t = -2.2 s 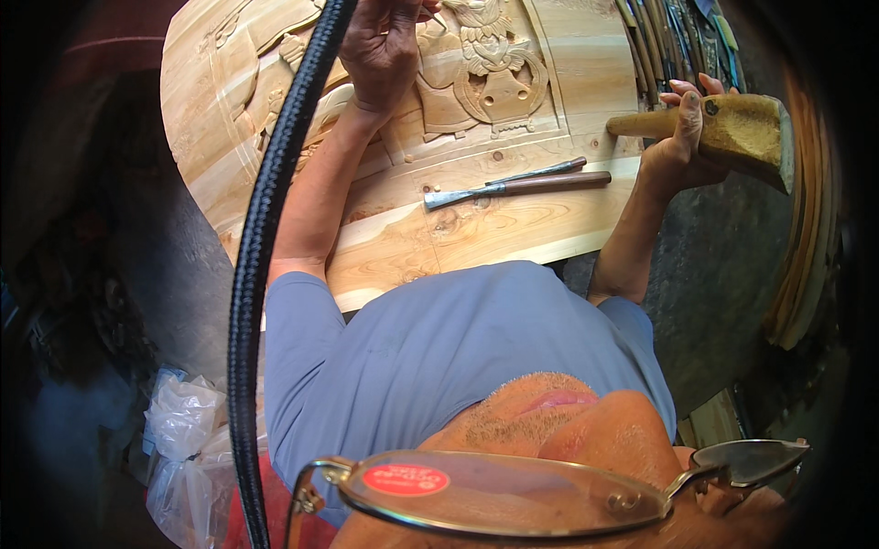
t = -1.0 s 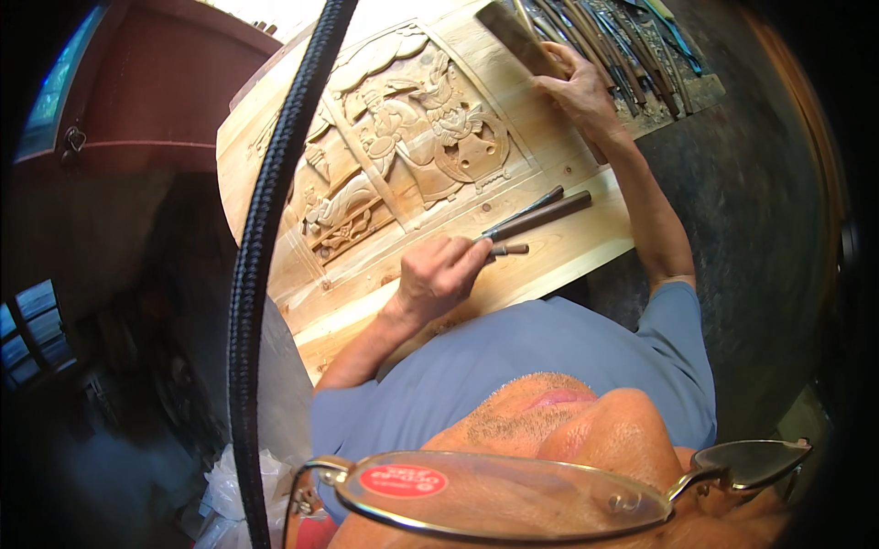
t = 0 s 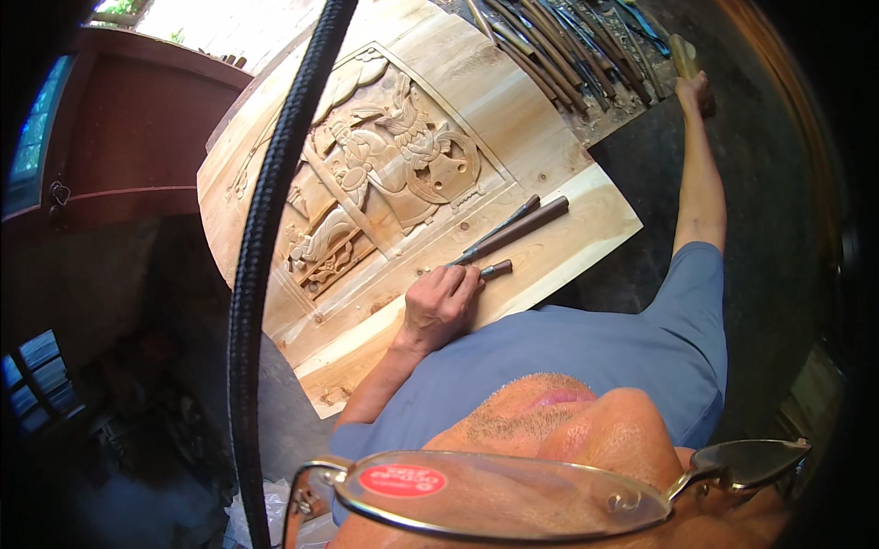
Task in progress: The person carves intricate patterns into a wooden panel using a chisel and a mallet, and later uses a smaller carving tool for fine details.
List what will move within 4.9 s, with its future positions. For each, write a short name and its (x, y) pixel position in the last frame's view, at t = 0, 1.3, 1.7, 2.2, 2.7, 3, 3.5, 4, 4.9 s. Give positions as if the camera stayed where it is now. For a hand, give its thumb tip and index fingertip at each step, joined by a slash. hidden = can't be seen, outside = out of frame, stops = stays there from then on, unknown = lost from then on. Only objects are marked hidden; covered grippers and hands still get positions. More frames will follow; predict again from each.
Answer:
wooden mallet: (689, 71) (659, 79) stops
short chisel with stubby dark handle: (488, 272) (461, 289) (458, 276) (457, 274) (461, 272) (464, 274) (457, 270) (456, 272) (449, 286)
long carving chisel with light wooden handle: hidden (509, 40) (481, 14) outside outside outside (566, 54) (558, 64) (556, 95)
left hand: (473, 283)/(474, 272) (448, 299)/(447, 298) (455, 301)/(447, 295) (459, 294)/(458, 288) (464, 288)/(459, 270) (464, 283)/(457, 263) (461, 275)/(454, 271) (456, 280)/(455, 271) (446, 285)/(441, 282)
right hand: (682, 78)/(695, 77) (493, 24)/(502, 22) (477, 25)/(497, 19) outside outside outside (598, 76)/(584, 57) (620, 84)/(599, 68) (602, 88)/(587, 97)

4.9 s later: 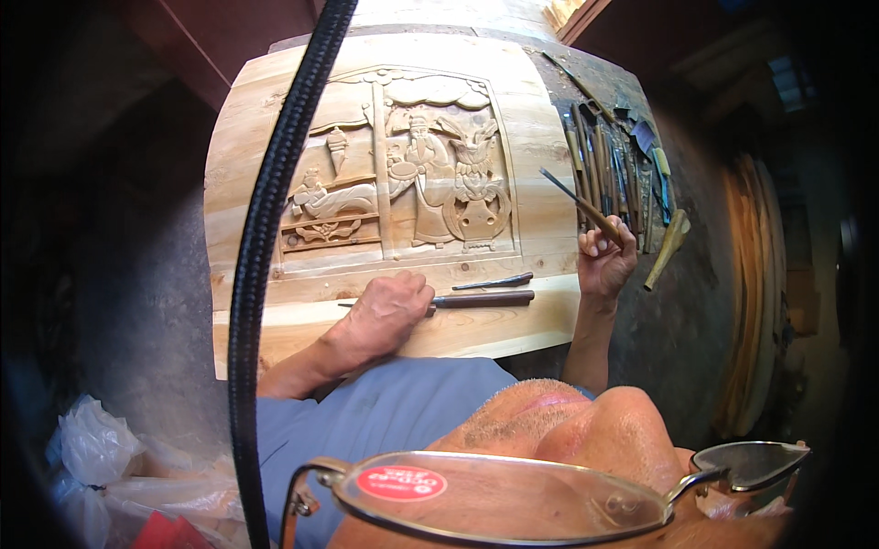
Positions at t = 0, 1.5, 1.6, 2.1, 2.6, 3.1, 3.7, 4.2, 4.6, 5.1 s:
short chisel with stubby dark handle: (427, 310) (420, 284) stops
long carving chisel with light wooden handle: (591, 211) (530, 260) (530, 259) (530, 256) (534, 256) (535, 255) (536, 252) (541, 249) stops
left hand: (418, 309)/(416, 304) (487, 247)/(507, 225) (486, 244)/(508, 223) (483, 243)/(506, 223) (493, 233)/(508, 217) (496, 236)/(510, 217) (491, 236)/(510, 217) (500, 234)/(512, 216) (503, 232)/(515, 212) (512, 231)/(515, 214)
right hand: (626, 224)/(612, 225) (522, 262)/(514, 231) (521, 260)/(513, 229) (521, 256)/(513, 227) (525, 248)/(513, 221) (521, 249)/(511, 223) (524, 244)/(513, 223) (527, 243)/(516, 225) stops

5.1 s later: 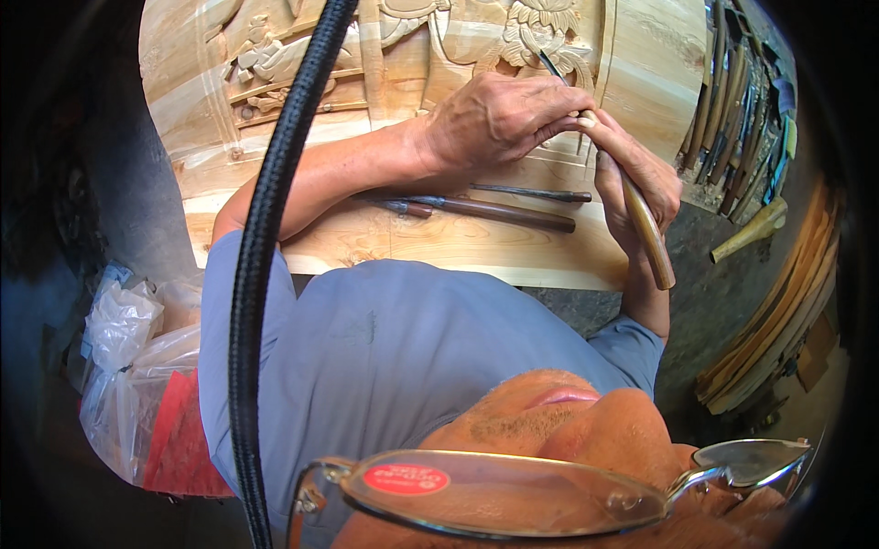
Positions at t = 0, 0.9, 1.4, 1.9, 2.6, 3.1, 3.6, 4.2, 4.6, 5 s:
long carving chisel with light wooden handle: (625, 178) (616, 149) (623, 171) (628, 172) (617, 170) (614, 167) (612, 162) (604, 158) (608, 161) (608, 164)
left hand: (578, 128)/(590, 106) (568, 107)/(589, 86) (577, 129)/(597, 107) (581, 129)/(598, 103) (575, 125)/(590, 102) (571, 122)/(594, 101) (576, 137)/(604, 104) (544, 153)/(566, 94) (545, 162)/(566, 100) (549, 167)/(566, 101)
right hand: (601, 145)/(590, 120) (591, 128)/(582, 104) (599, 142)/(592, 122) (601, 141)/(591, 118) (595, 141)/(586, 119) (593, 140)/(582, 117) (599, 157)/(608, 114) (589, 151)/(593, 113) (591, 156)/(595, 116) (587, 150)/(587, 107)

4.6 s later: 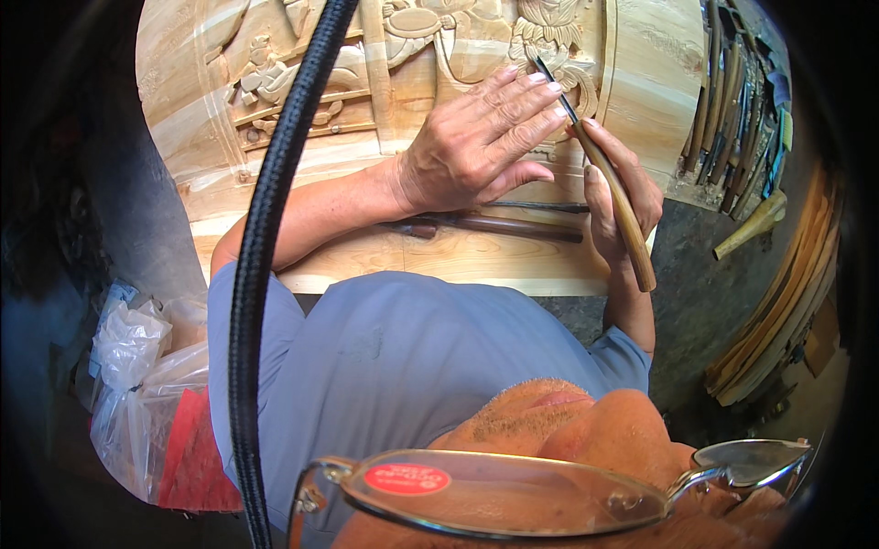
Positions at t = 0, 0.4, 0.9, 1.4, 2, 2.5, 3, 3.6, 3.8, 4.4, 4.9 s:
long carving chisel with light wooden handle: (606, 169) (607, 172) (603, 169) (595, 171) (581, 174) (572, 173) (576, 173) (574, 172) (576, 168) (652, 189) (657, 189)
left hand: (544, 174)/(563, 113) (548, 179)/(563, 114) (546, 180)/(564, 114) (543, 179)/(564, 114) (541, 174)/(554, 109) (541, 172)/(550, 105) (540, 180)/(547, 108) (537, 176)/(544, 101) (541, 177)/(548, 102) (540, 161)/(555, 111) (538, 193)/(548, 149)
right hand: (589, 165)/(591, 125) (585, 159)/(582, 117) (581, 154)/(581, 116) (580, 157)/(577, 115) (563, 157)/(565, 119) (556, 153)/(562, 114) (561, 155)/(564, 117) (554, 151)/(559, 111) (559, 148)/(564, 109) (679, 200)/(649, 147) (680, 197)/(653, 147)

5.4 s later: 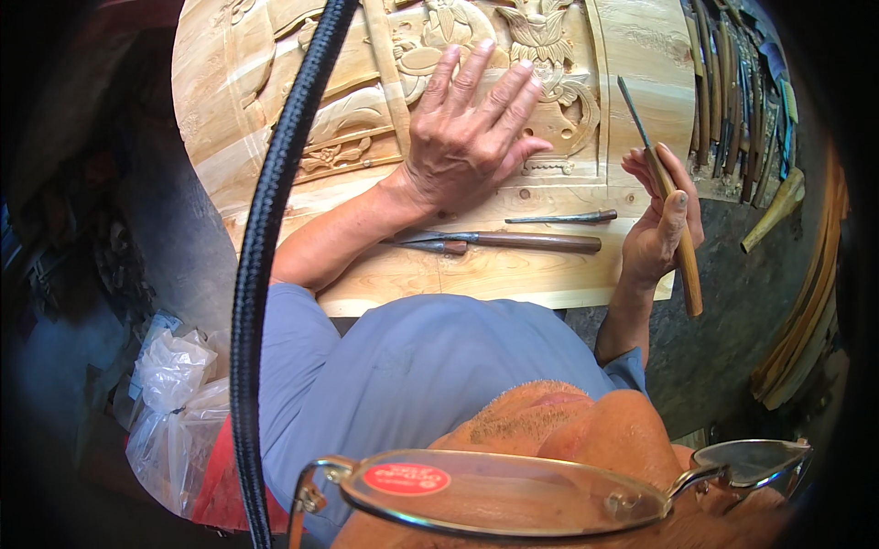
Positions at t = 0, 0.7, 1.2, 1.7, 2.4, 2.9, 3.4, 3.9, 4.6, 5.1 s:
long carving chisel with light wooden handle: (668, 189) (654, 199) (775, 143) hidden (707, 125) (589, 187) (552, 202) (554, 195) (553, 207) (536, 199)
left hand: (543, 143)/(536, 91) (549, 185)/(568, 151) (547, 171)/(530, 166) (547, 177)/(526, 171) (553, 176)/(525, 172) (550, 164)/(544, 139) (546, 204)/(550, 117) (553, 208)/(552, 114) (551, 219)/(554, 117) (548, 226)/(549, 114)
right hand: (685, 192)/(663, 147) (657, 184)/(633, 156) (762, 117)/(734, 97) unknown

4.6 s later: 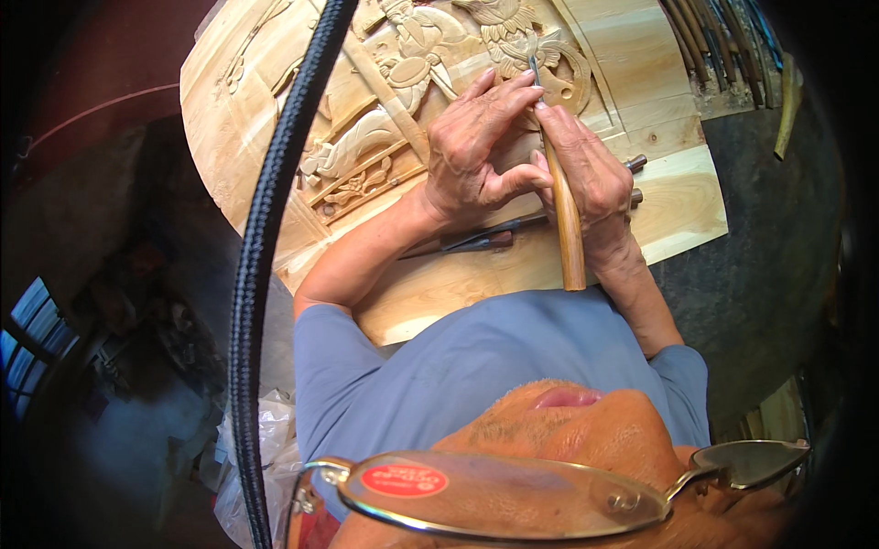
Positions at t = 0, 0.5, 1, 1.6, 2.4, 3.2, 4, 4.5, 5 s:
long carving chisel with light wooden handle: (559, 176) (542, 172) (562, 176) (533, 166) (534, 166) (535, 160) (544, 163) (627, 152) (548, 160)
left hand: (558, 189)/(536, 93) (557, 195)/(531, 91) (556, 208)/(537, 92) (551, 192)/(530, 86) (548, 184)/(531, 84) (552, 170)/(533, 73) (555, 187)/(535, 79) (577, 154)/(561, 79) (548, 179)/(534, 84)
right hand: (537, 153)/(544, 109) (528, 148)/(536, 110) (543, 148)/(549, 106) (518, 144)/(532, 107) (519, 140)/(535, 102) (522, 133)/(533, 94) (529, 135)/(537, 96) (602, 122)/(629, 86) (529, 138)/(537, 102)

